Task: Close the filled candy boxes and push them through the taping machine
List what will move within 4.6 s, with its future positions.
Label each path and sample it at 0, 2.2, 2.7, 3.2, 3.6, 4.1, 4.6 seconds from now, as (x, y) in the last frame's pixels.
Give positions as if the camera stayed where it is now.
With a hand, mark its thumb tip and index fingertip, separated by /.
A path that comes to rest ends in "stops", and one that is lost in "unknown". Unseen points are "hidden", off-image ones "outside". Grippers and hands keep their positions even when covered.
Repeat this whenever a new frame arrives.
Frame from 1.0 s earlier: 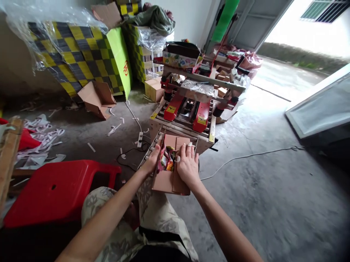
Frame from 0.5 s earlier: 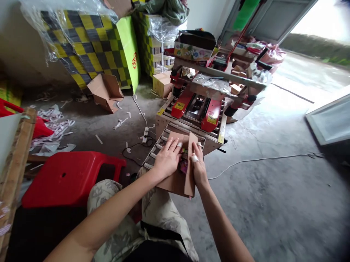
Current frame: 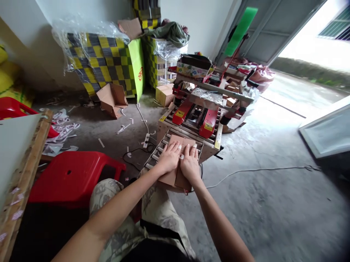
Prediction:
cardboard candy box: (178, 163) hidden (110, 211) (182, 160) (189, 161) (189, 161) (185, 160)

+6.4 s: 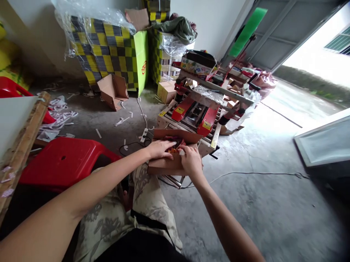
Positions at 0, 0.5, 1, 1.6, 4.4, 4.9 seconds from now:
cardboard candy box: (174, 153) (185, 149) (184, 151) (187, 154) hidden hidden
cardboard candy box: hidden hidden hidden hidden outside (107, 179)
left hand: (172, 158)/(176, 143) (184, 156)/(184, 143) (186, 135)/(187, 132) (187, 148)/(187, 138) outside unknown
right hand: (181, 151)/(179, 148) (183, 142)/(181, 140) (191, 139)/(189, 135) (197, 139)/(196, 137) unknown

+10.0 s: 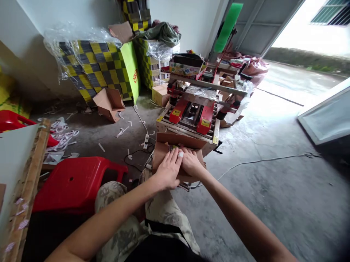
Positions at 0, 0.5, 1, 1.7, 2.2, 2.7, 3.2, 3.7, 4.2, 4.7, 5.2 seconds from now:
cardboard candy box: (178, 157) (178, 158) (176, 162) (181, 161) (183, 148) (180, 147) (184, 130) (186, 118) hidden hidden hidden
left hand: (177, 173)/(182, 151) (179, 173)/(179, 152) (180, 176)/(176, 157) (163, 176)/(174, 145) (185, 163)/(171, 144) (173, 153)/(173, 145) (162, 162)/(159, 155) (88, 236)/(92, 232) (125, 215)/(129, 209) (112, 232)/(112, 231) (111, 232)/(114, 229)
right hand: (179, 155)/(177, 150) (180, 154)/(176, 154) (178, 152)/(176, 146) (184, 162)/(177, 157) (185, 146)/(189, 137) (174, 162)/(178, 146) (180, 137)/(183, 125) (173, 156)/(174, 146) (146, 200)/(143, 188) (128, 232)/(123, 208) (126, 234)/(122, 211)

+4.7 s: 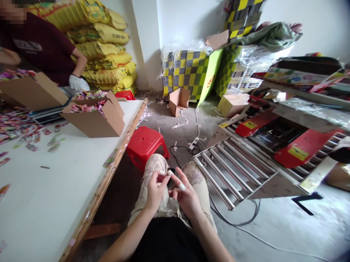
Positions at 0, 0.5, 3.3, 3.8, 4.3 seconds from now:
cardboard candy box: (96, 116) (96, 116) hidden hidden (233, 157)

